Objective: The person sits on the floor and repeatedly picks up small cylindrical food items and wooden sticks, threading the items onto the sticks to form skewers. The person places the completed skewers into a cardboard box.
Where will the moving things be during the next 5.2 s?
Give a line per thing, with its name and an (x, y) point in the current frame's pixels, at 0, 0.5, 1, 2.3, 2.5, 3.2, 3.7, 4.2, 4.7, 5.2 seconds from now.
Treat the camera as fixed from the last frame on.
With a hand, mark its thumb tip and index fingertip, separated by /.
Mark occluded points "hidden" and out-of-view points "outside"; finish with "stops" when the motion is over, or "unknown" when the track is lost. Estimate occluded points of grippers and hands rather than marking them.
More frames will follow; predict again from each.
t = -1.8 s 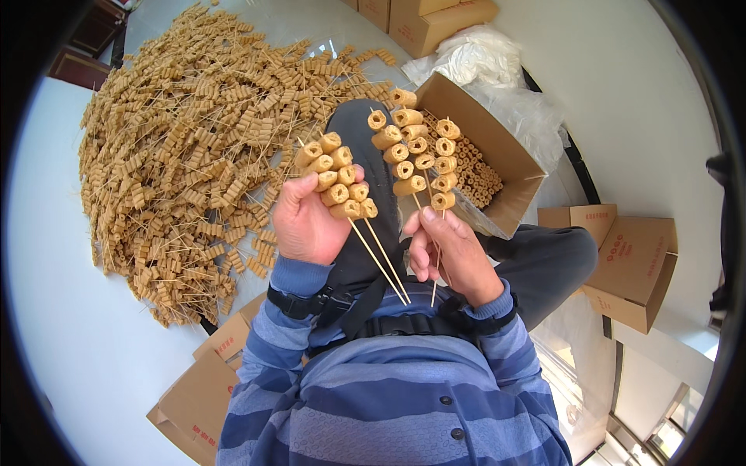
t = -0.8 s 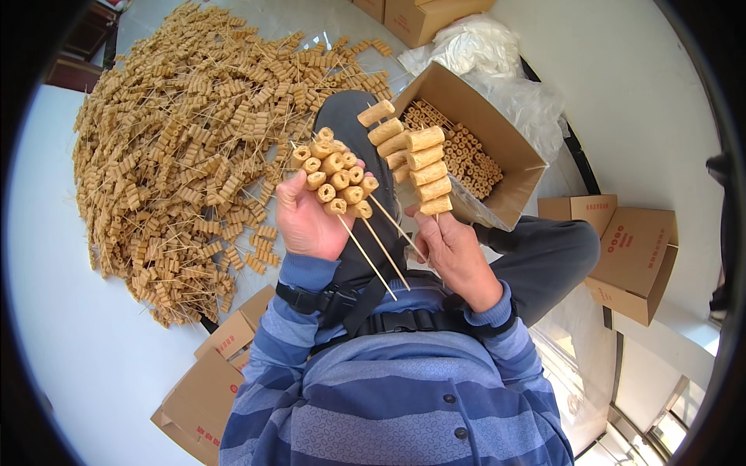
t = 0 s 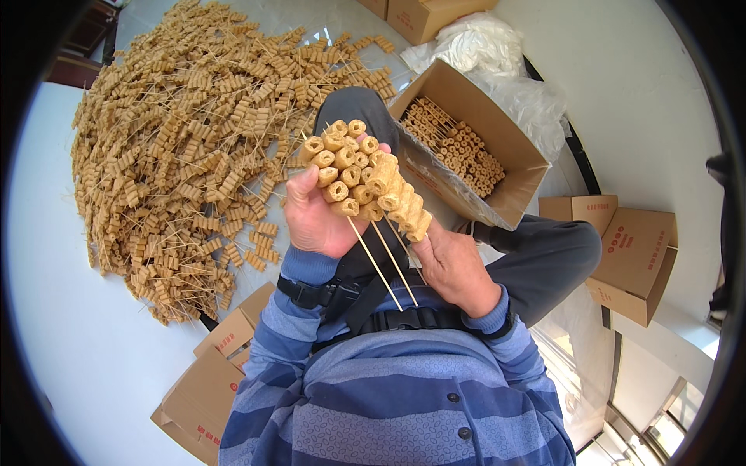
bunch of tan food-roll skewers: (347, 172) (356, 172) (380, 176) (424, 130) (455, 103) (415, 140) (410, 144) hidden hidden hidden
left hand: (307, 164)/(354, 129) (312, 165)/(370, 132) (324, 167)/(375, 140) (419, 136)/(435, 110) (399, 96)/(397, 72) (269, 147)/(261, 143) (292, 170)/(287, 160) (282, 238)/(277, 233) (289, 211)/(291, 207) (257, 144)/(257, 141)
right hand: (414, 234)/(413, 216) (442, 193)/(423, 221) (421, 210)/(417, 246) (412, 169)/(437, 118) (447, 134)/(469, 102) (414, 159)/(431, 127) (409, 162)/(422, 129) (433, 136)/(441, 122) (469, 145)/(470, 127) (454, 154)/(451, 135)

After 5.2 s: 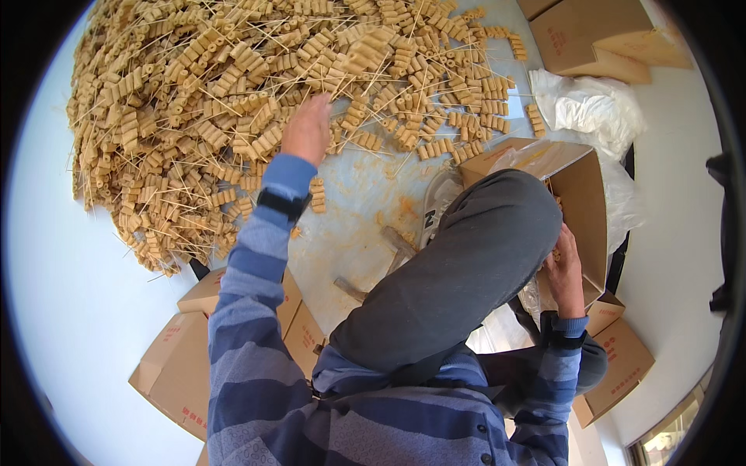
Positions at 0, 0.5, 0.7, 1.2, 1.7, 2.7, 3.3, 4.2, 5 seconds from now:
bunch of tan food-roll skewers: (359, 61) (308, 63) (322, 66) (260, 90) (372, 179) (479, 171) (572, 181) (487, 155) (604, 277)
left hand: (325, 109)/(324, 102) (300, 93)/(304, 93) (298, 113)/(304, 115) (275, 182)/(288, 171) (335, 348)/(359, 331) (420, 296)/(436, 281) (333, 204)/(329, 204) (329, 222)/(307, 211) (432, 394)/(449, 399)
right hand: (545, 248)/(553, 225) (546, 266)/(553, 250) (567, 255)/(569, 238) (422, 295)/(380, 279) (397, 247)/(355, 245) (441, 254)/(414, 248) (545, 237)/(515, 236) (468, 240)/(437, 244) (556, 346)/(538, 344)

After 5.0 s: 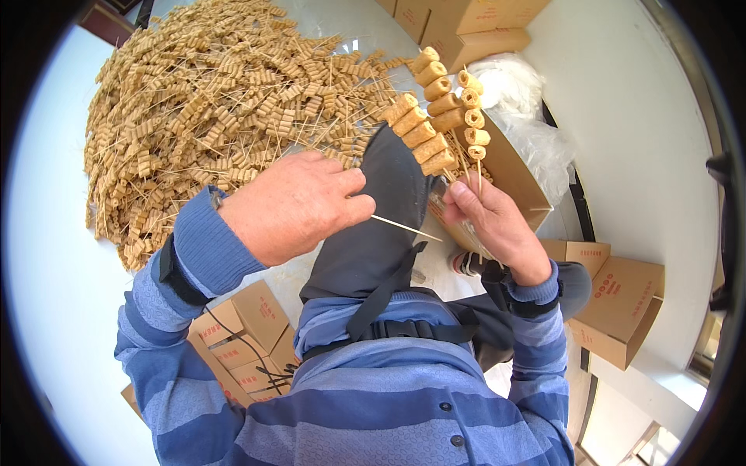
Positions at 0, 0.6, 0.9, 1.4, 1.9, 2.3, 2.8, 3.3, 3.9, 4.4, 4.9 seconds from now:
bunch of tan food-roll skewers: (441, 116) (437, 161) (431, 164) (428, 157) (427, 165) (411, 174) (377, 171) (393, 176) (401, 197) (421, 180) (456, 172)
left hand: (333, 215)/(345, 212) (388, 166)/(374, 109) (359, 148)/(410, 141) (360, 142)/(393, 128) (382, 158)/(414, 143) (370, 159)/(414, 149) (348, 151)/(392, 132) (344, 157)/(387, 138) (361, 170)/(412, 161) (395, 153)/(432, 142) (452, 170)/(451, 135)
right hand: (449, 187)/(446, 206) (442, 225)/(427, 242) (434, 230)/(414, 239) (437, 223)/(417, 222) (433, 225)/(407, 227) (436, 223)/(409, 224) (448, 226)/(426, 238) (436, 236)/(404, 251) (436, 246)/(406, 277) (461, 228)/(467, 199) (443, 200)/(473, 158)

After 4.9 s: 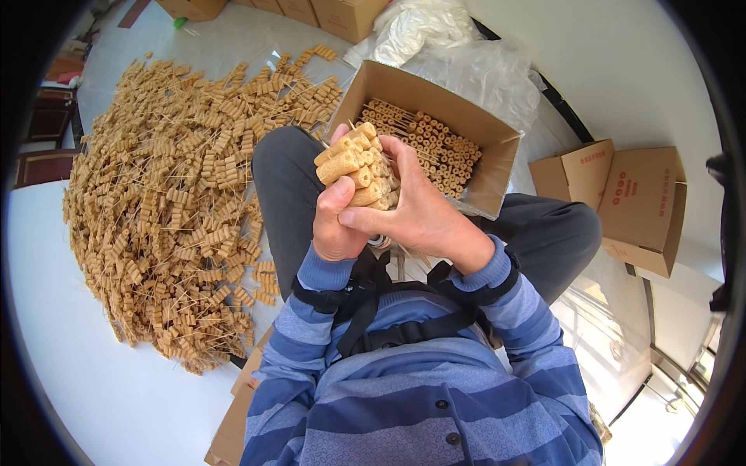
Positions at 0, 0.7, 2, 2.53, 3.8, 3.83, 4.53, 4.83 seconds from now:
bunch of tan food-roll skewers: (359, 169) (381, 108) (383, 115) (385, 112) (390, 98) stops
left hand: (342, 178)/(345, 126) (203, 170)/(212, 146) (272, 196)/(272, 184) (274, 195)/(275, 184) (270, 120)/(274, 96) (292, 113)/(301, 89) (359, 113)/(374, 108) (360, 112)/(375, 108)
right hand: (345, 216)/(380, 138) (389, 130)/(391, 80) (389, 135)/(394, 96) (395, 136)/(401, 125) (428, 109)/(426, 106) (431, 113)/(429, 110) (429, 129)/(427, 123) (429, 128)/(428, 120)

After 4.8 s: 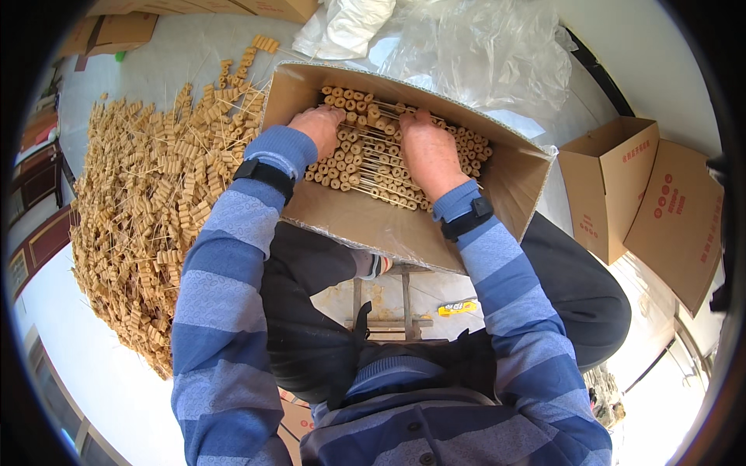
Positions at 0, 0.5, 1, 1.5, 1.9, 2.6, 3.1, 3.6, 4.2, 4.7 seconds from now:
bunch of tan food-roll skewers: (358, 111) (357, 110) (352, 108) (343, 106) stops
left hand: (317, 134)/(339, 116) (323, 139)/(339, 117) (317, 131)/(334, 110) (271, 120)/(259, 114) (283, 125)/(269, 124) (307, 150)/(315, 129) (310, 152)/(314, 126) (314, 138)/(314, 118) (278, 139)/(264, 132) (285, 138)/(272, 123)
right hand: (415, 140)/(412, 128) (401, 139)/(396, 132) (375, 138)/(368, 127) (366, 132)/(362, 122) (359, 136)/(357, 131) (355, 126)/(358, 122) (356, 131)/(356, 127) (358, 125)/(357, 120) (376, 126)/(378, 127) (382, 118)/(382, 118)

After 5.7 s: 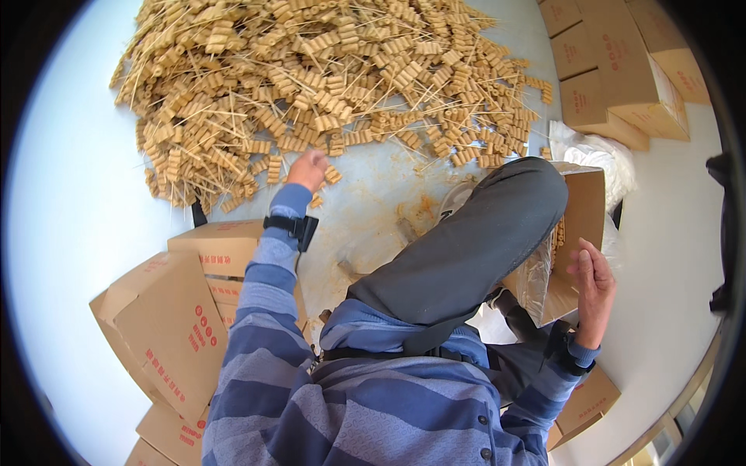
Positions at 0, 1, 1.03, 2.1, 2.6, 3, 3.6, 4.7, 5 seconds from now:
bunch of tan food-roll skewers: hidden (397, 75) (394, 71) (564, 132) (599, 183) (615, 233) (514, 234) (574, 272) (574, 286)
left hand: (328, 160)/(324, 155) (392, 97)/(385, 105) (392, 94)/(386, 104) (519, 183)/(523, 192) (533, 251)/(539, 213) (508, 254)/(513, 246) (498, 215)/(513, 203) (583, 237)/(586, 232) (580, 262)/(593, 232)
right hand: (584, 254)/(581, 242) (563, 278)/(562, 270) (563, 278)/(561, 271) (539, 191)/(499, 175) (571, 209)/(540, 203) (588, 261)/(568, 257) (486, 290)/(482, 284) (547, 314)/(517, 307) (537, 320)/(510, 310)

